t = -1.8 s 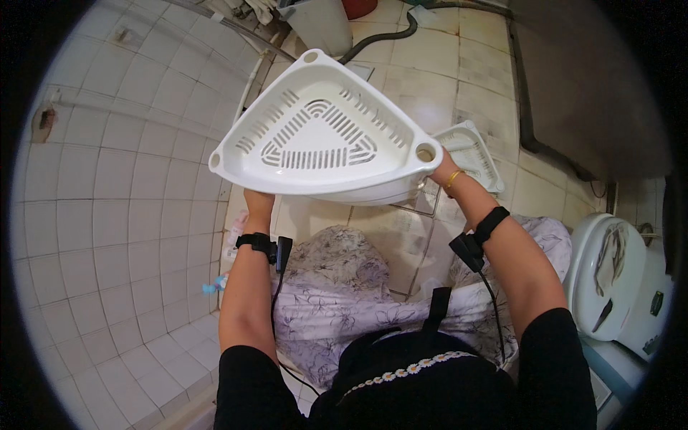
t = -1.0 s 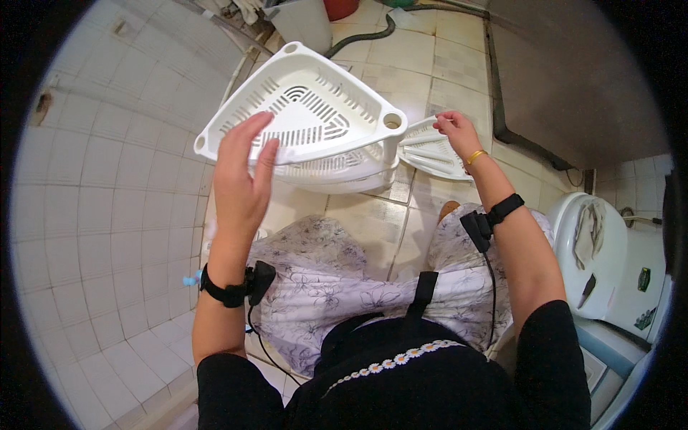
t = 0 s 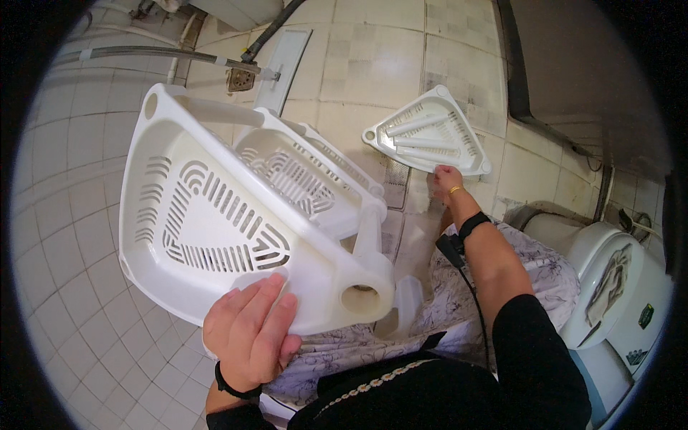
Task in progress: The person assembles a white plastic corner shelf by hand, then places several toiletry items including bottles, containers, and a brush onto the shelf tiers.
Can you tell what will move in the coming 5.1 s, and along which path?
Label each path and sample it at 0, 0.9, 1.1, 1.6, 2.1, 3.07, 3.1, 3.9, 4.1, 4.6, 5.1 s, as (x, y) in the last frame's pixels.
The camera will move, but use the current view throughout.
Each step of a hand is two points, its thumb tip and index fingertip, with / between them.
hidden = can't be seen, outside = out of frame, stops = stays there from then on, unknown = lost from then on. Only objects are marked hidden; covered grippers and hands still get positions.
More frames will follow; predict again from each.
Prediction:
white triangular shelf tray: (428, 134) (452, 121) (478, 110) (581, 174) (565, 385) outside outside outside outside outside (546, 429)
white plastic tube: (417, 124) (427, 110) (446, 94) (516, 109) (543, 277) (538, 393) (536, 399) (163, 219) (192, 217) (334, 417) outside
white plastic tube: (428, 155) (454, 142) (478, 134) (565, 207) (544, 379) outside outside (163, 359) (215, 352) outside outside
white plastic tube: (424, 143) (443, 126) (464, 113) (541, 149) (554, 309) outside outside (132, 319) (197, 317) (177, 348) (177, 348)
left hand: (303, 342)/(289, 306) (300, 373)/(287, 355) (297, 393)/(289, 386) outside outside outside outside (163, 371)/(140, 370) (193, 367)/(152, 347) outside outside
right hand: (430, 176)/(431, 175) (462, 173)/(470, 165) (490, 171)/(497, 161) (575, 266)/(584, 241) (529, 422)/(551, 396) outside outside outside outside/(541, 429) outside/(553, 427) outside/(560, 422)

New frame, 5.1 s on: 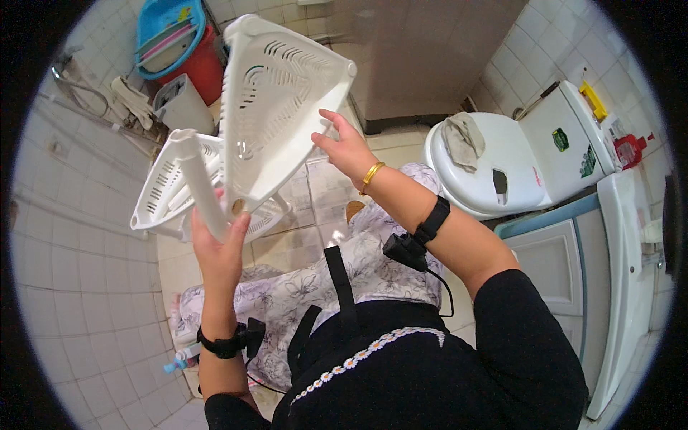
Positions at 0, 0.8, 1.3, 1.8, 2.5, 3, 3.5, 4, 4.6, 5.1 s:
white triangular shelf tray: (277, 113) (299, 85) (310, 56) (280, 68) (269, 72) (232, 87) (229, 93) (284, 57) (265, 59) (236, 82)
white plastic tube: (201, 185) (269, 219) (222, 215) (168, 241) (194, 251) (213, 274) (202, 273) (225, 195) (226, 205) (237, 217)
left hand: (241, 225)/(217, 200) (246, 245)/(228, 211) (208, 248)/(193, 231) (216, 236)/(204, 207) (247, 243)/(231, 215) (267, 258)/(249, 232) (259, 265)/(247, 233) (275, 261)/(260, 237) (236, 232)/(216, 216) (241, 252)/(227, 238)
right hand: (309, 144)/(317, 121) (275, 189)/(269, 178) (302, 173)/(293, 151) (272, 191)/(260, 170) (283, 194)/(262, 180) (284, 194)/(260, 175) (274, 199)/(256, 178) (284, 171)/(289, 148) (277, 160)/(267, 158) (262, 188)/(259, 180)

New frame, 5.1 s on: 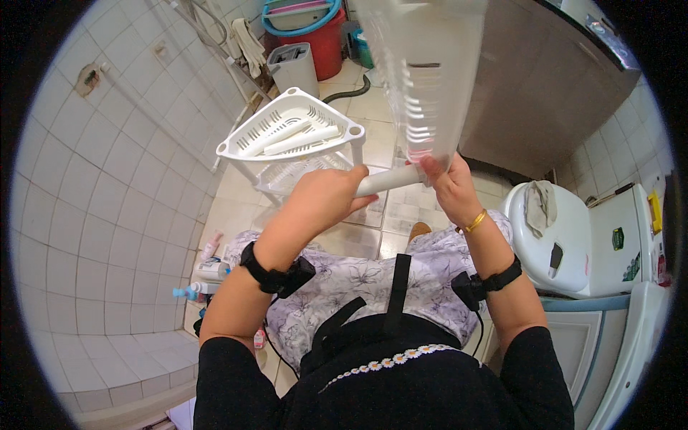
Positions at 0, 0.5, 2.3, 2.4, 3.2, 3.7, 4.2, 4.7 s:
white triangular shelf tray: (428, 81) (421, 74) (426, 106) (427, 106) (430, 98) (433, 87) (416, 84) (432, 75)
white plastic tube: (371, 185) (373, 189) (369, 178) (369, 178) (390, 198) (402, 198) (408, 191) (413, 183)
white plastic tube: (302, 140) (302, 140) (318, 134) (317, 133) (376, 156) (379, 175) (383, 190) (383, 169)
left hand: (360, 215)/(352, 198) (362, 212)/(358, 201) (304, 146)/(305, 139) (303, 146)/(305, 139) (374, 181)/(382, 149) (378, 200)/(385, 171) (378, 209)/(393, 185) (385, 195)/(400, 161)
right hand: (417, 170)/(408, 164) (423, 172)/(411, 163) (457, 124)/(448, 113) (456, 124)/(448, 113) (460, 147)/(450, 128) (455, 172)/(452, 147) (453, 192)/(449, 163) (454, 174)/(457, 146)

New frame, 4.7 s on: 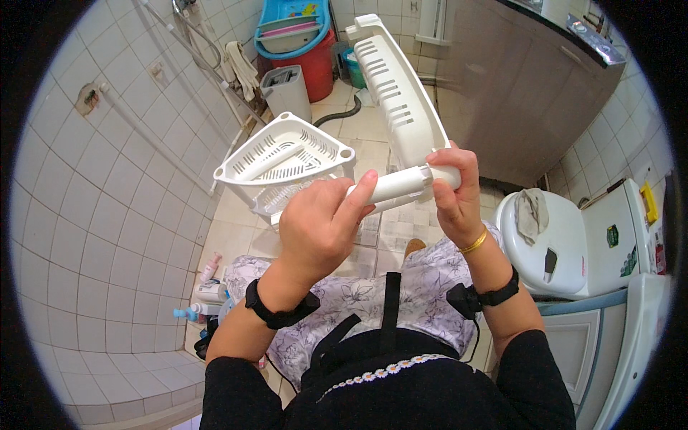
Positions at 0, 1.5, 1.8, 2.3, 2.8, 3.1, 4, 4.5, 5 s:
white triangular shelf tray: (400, 102) (393, 117) (390, 119) (406, 121) (402, 125) (393, 127) (393, 125) (404, 138) (431, 164)
white plastic tube: (387, 204) (356, 192) (364, 196) (362, 189) (368, 191) (372, 191) (357, 186) (350, 183) (356, 182)
white plastic tube: (360, 192) (356, 211) (348, 219) (350, 209) (346, 207) (353, 217) (338, 210) (344, 224) (367, 228)
left hand: (364, 216)/(373, 185) (364, 230)/(363, 205) (372, 243)/(375, 210) (373, 226)/(383, 200) (370, 225)/(382, 198) (370, 237)/(369, 216) (368, 234)/(366, 207) (378, 249)/(381, 222) (395, 256)/(404, 230)
right hand: (424, 193)/(427, 167) (398, 221)/(416, 196) (395, 230)/(409, 209) (400, 225)/(422, 204) (395, 224)/(415, 201) (394, 235)/(408, 210) (398, 231)/(406, 209) (426, 187)/(425, 160) (449, 132)/(468, 110)

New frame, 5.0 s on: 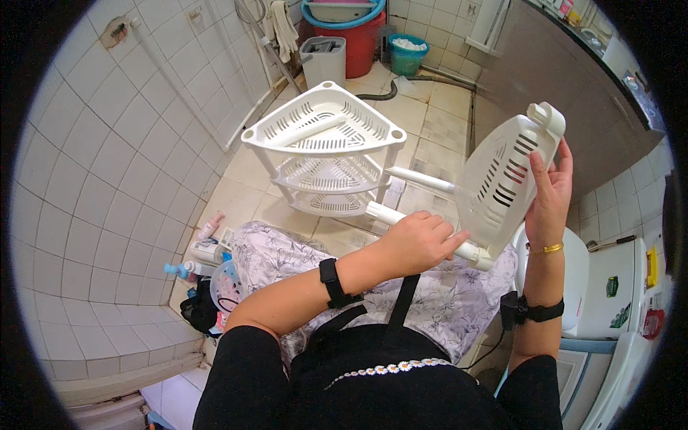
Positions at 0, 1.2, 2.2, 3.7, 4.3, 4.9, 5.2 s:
white triangular shelf tray: (505, 185) (516, 173) (529, 207) (543, 192) (561, 184) (553, 180) (545, 173)
white plastic tube: (421, 180) (466, 149) (491, 180) (496, 147) (514, 142) (500, 119) (492, 112)
white plastic tube: (421, 231) (446, 206) (458, 258) (486, 248) (517, 247) (518, 235) (519, 229)
white plastic tube: (307, 130) (350, 102) (471, 169) (494, 226) (501, 232) (481, 245) (480, 246)
left hand: (443, 267)/(461, 243) (335, 123)/(337, 111) (430, 205)/(439, 203) (467, 251)/(477, 211) (466, 259)/(494, 221) (469, 260)/(488, 236) (470, 256)/(498, 221)
right hand: (533, 161)/(547, 143) (524, 158)/(549, 129) (526, 197)/(556, 149) (542, 232)/(545, 205) (551, 249)/(557, 215) (528, 288)/(543, 237) (516, 273)/(544, 236)

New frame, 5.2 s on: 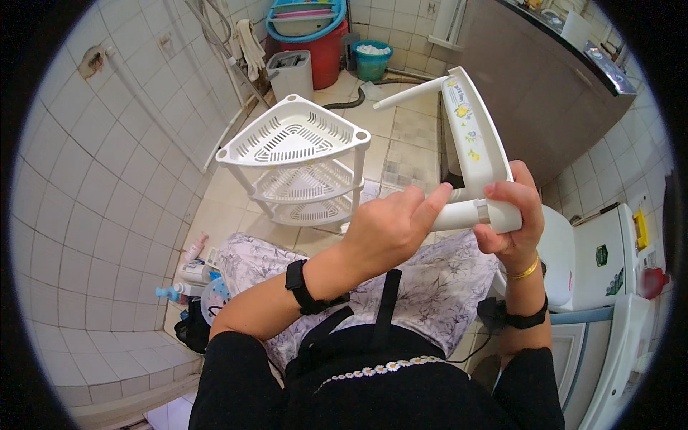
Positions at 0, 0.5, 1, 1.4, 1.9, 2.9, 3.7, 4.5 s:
white triangular shelf tray: (475, 138) (474, 119) (480, 111) (458, 104) (402, 70) (261, 65) (254, 68) (263, 71)
white plastic tube: (411, 92) (387, 58) (386, 56) (356, 45) (270, 26) (177, 111) (186, 113) (195, 114)
white plastic tube: (458, 196) (442, 165) (445, 161) (420, 150) (363, 112) (265, 101) hidden hidden
white plastic tube: (425, 219) (433, 236) (448, 222) (430, 223) (391, 228) (353, 130) (332, 85) (337, 88)
left hand: (424, 235)/(441, 194) (438, 270)/(463, 218) (455, 255)/(471, 209) (439, 245)/(444, 218) (393, 226)/(376, 149) (208, 106)/(202, 106) (202, 116)/(191, 120) (206, 120)/(194, 123)
right hand: (464, 239)/(486, 198) (480, 253)/(493, 232) (532, 235)/(514, 202) (497, 226)/(489, 211) (466, 276)/(471, 235) (395, 80)/(382, 14) (365, 48)/(349, 46) (364, 54)/(349, 53)

